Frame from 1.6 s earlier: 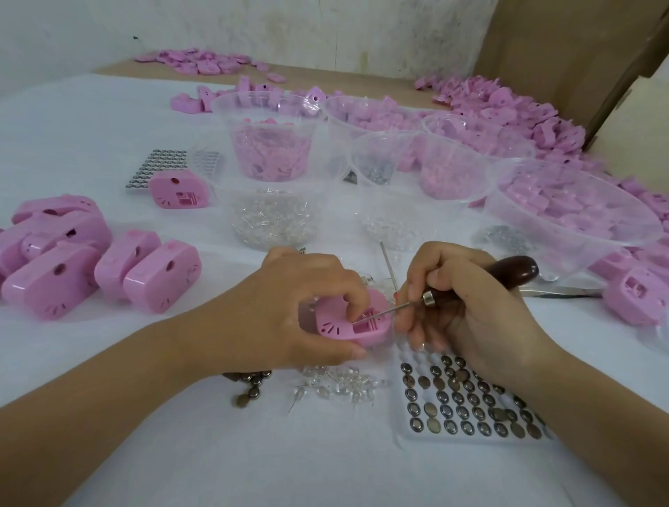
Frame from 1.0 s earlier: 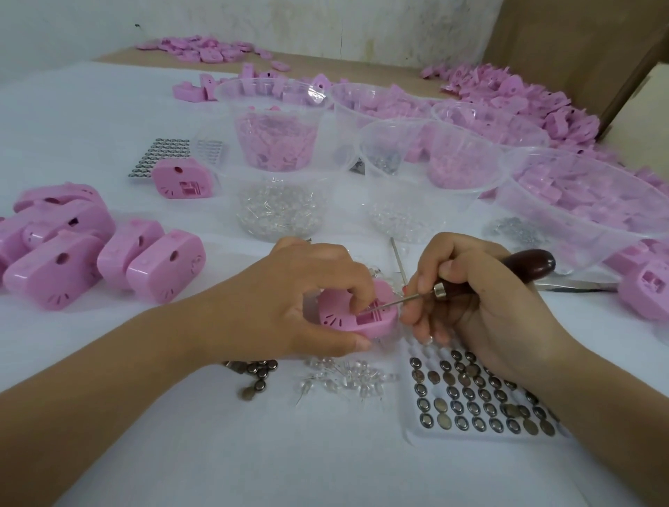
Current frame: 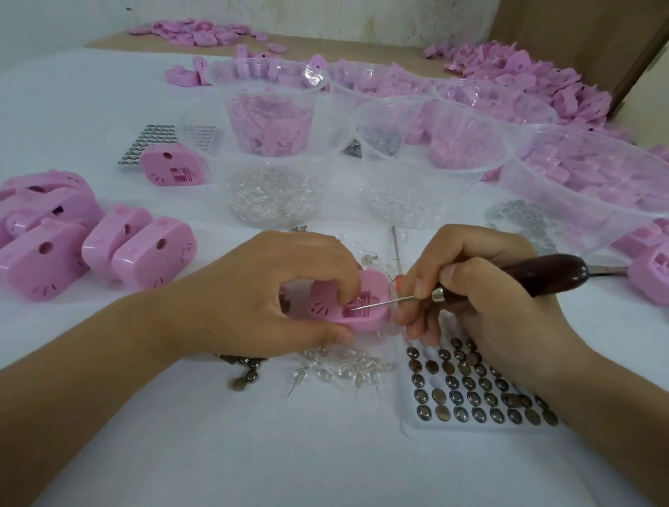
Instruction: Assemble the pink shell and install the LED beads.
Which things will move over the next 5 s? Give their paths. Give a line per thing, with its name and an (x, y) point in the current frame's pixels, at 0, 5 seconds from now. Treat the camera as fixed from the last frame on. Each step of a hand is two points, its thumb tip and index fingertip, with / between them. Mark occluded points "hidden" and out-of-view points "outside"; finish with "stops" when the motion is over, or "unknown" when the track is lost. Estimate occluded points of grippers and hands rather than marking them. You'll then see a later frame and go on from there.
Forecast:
left hand: (350, 338)/(342, 266) (364, 335)/(363, 307)

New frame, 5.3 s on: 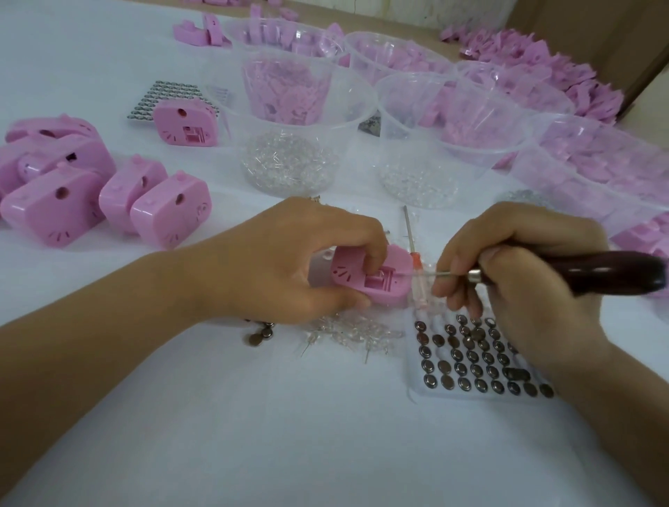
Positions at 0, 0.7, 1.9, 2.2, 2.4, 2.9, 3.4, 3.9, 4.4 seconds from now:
pink toy projector shell: (372, 273) (353, 186) (311, 146) (288, 129) (280, 117) (278, 114) (280, 133) (319, 180) (310, 172)
awl with dark wooden handle: (549, 275) (579, 201) (405, 277) (348, 240) (324, 240) (316, 278) (380, 233) (443, 180) (423, 208)
small metal contact piece: hidden hidden hidden hidden hidden hidden (321, 230) (334, 163) hidden
left hand: (377, 300)/(371, 270) (365, 225)/(349, 131) (337, 178)/(315, 103) (318, 155)/(289, 84) (302, 143)/(272, 68) (299, 145)/(270, 70) (314, 167)/(278, 88) (357, 206)/(312, 140) (354, 194)/(304, 127)
right hand: (451, 265)/(446, 307) (565, 126)/(502, 169) (356, 282)/(358, 281) (287, 265)/(311, 235) (283, 259)/(300, 238) (298, 280)/(280, 267) (326, 234)/(335, 213) (348, 171)/(390, 144) (351, 174)/(390, 183)

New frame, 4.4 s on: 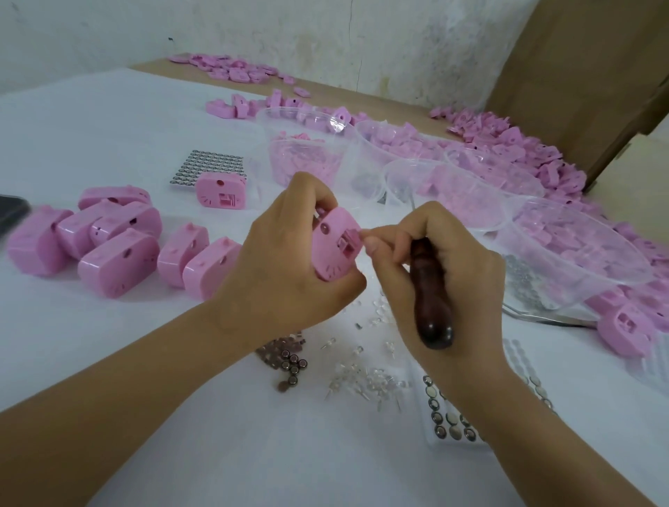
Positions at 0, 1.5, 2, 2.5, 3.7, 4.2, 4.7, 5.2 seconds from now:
pink toy projector shell: (336, 244) (341, 247) (341, 245) (345, 248) (333, 232) (347, 247) (320, 221) (312, 204)
awl with dark wooden handle: (428, 280) (441, 267) (422, 284) (422, 276) (439, 289) (458, 315) (377, 326) (353, 362)
left hand: (369, 261)/(333, 211) (374, 267)/(357, 209) (385, 265)/(357, 206) (397, 261)/(360, 208) (373, 257)/(344, 192) (396, 283)/(379, 212) (355, 248)/(347, 191) (332, 228)/(331, 164)
right hand: (369, 248)/(404, 262) (370, 237)/(405, 239) (375, 252)/(396, 260) (375, 247)/(399, 253) (406, 305)/(418, 297) (436, 342)/(440, 328) (322, 343)/(352, 316) (311, 348)/(321, 363)

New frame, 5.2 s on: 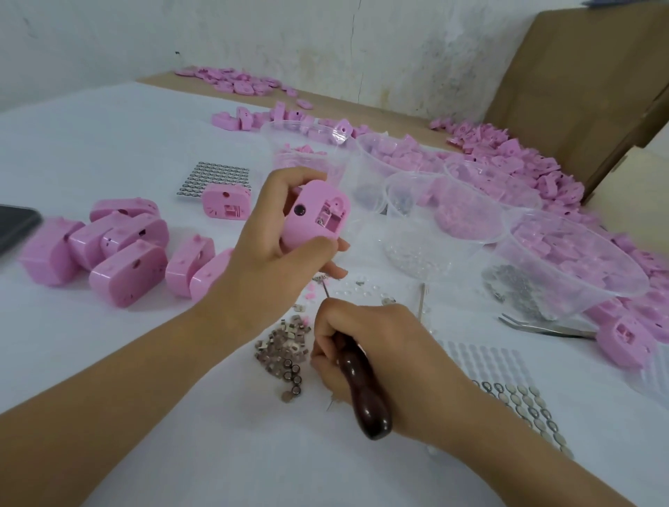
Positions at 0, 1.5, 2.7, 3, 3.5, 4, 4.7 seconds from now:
pink toy projector shell: (316, 217) (338, 244) (305, 215) (299, 210) (349, 253) (309, 223) (274, 194)
awl with dark wooden handle: (355, 371) (385, 312) (353, 381) (476, 292) (448, 298) (434, 309) (357, 357)
button cell battery: hidden (354, 242) (322, 220) (316, 215) hidden hidden hidden
button cell battery: hidden hidden hidden (385, 258) (371, 256) (327, 225) (293, 195)
left hand: (335, 240)/(334, 180) (367, 270)/(358, 209) (328, 230)/(314, 175) (325, 230)/(306, 168) (382, 277)/(372, 218) (341, 238)/(319, 181) (301, 214)/(276, 154)
right hand: (314, 358)/(324, 372) (390, 271)/(379, 284) (318, 366)/(325, 357) (384, 262)/(443, 264) (369, 261)/(419, 261) (367, 280)/(387, 276) (333, 346)/(327, 332)

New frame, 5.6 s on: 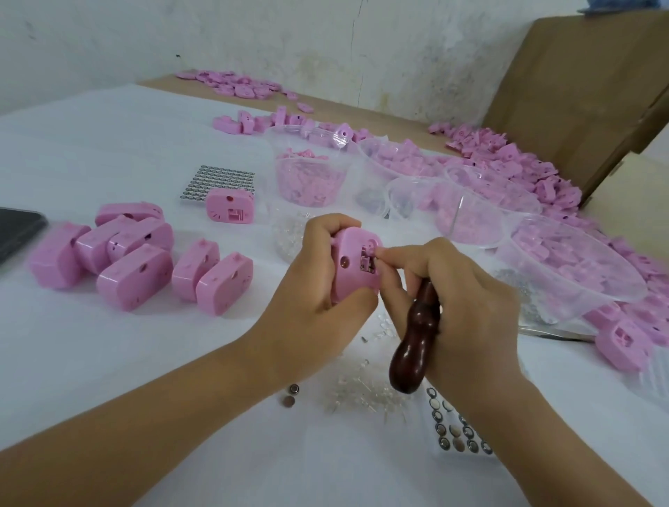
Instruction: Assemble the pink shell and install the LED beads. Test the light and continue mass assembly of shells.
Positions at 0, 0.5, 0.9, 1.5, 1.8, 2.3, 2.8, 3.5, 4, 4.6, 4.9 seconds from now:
pink toy projector shell: (355, 263) (345, 256) (347, 267) (352, 301) (351, 309) (358, 254) (389, 145) (410, 126) (411, 141) (433, 139) (420, 137)
awl with dark wooden handle: (423, 317) (415, 327) (435, 321) (469, 312) (442, 325) (525, 245) hidden hidden hidden hidden hidden
left hand: (374, 289)/(374, 232) (353, 262)/(358, 230) (363, 249)/(355, 229) (368, 255)/(365, 285) (358, 267)/(373, 294) (393, 261)/(398, 228) (416, 139)/(403, 147) (439, 113)/(444, 117) (433, 121)/(432, 132) (511, 128)/(527, 128) (476, 133)/(472, 135)
right hand: (392, 285)/(396, 284) (380, 275)/(382, 284) unknown

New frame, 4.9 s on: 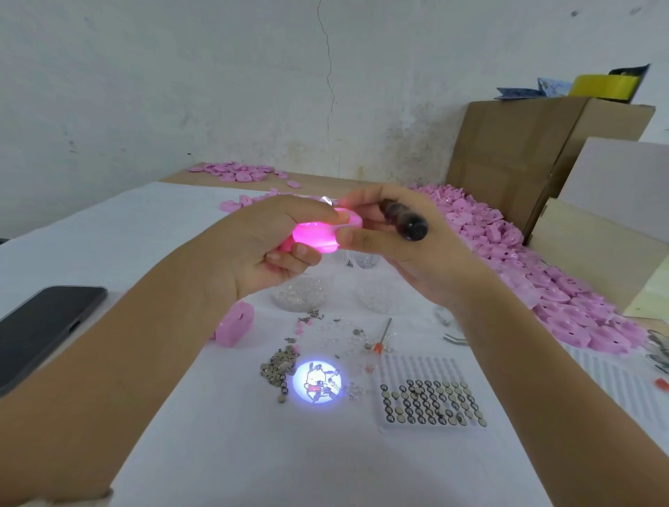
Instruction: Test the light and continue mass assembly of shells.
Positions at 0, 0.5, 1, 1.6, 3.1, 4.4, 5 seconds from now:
pink toy projector shell: (325, 230) (333, 251) (331, 265) (313, 274) (267, 247) (283, 270) (270, 261)
awl with dark wooden handle: (401, 216) (388, 232) (380, 252) (338, 337) (335, 347) stops
handful of small pink covers: hidden hidden hidden hidden hidden (346, 257) (288, 314)
left hand: (350, 226)/(346, 228) (346, 228)/(350, 247) (337, 247)/(345, 263) (329, 270)/(331, 269) (274, 239)/(280, 241) (297, 260)/(321, 256) (286, 256)/(316, 253)
right hand: (342, 240)/(343, 212) (343, 237)/(344, 238) (341, 249)/(342, 256) (362, 328)/(347, 318) (283, 228)/(280, 225) (345, 276)/(327, 259) (279, 325)/(269, 328)

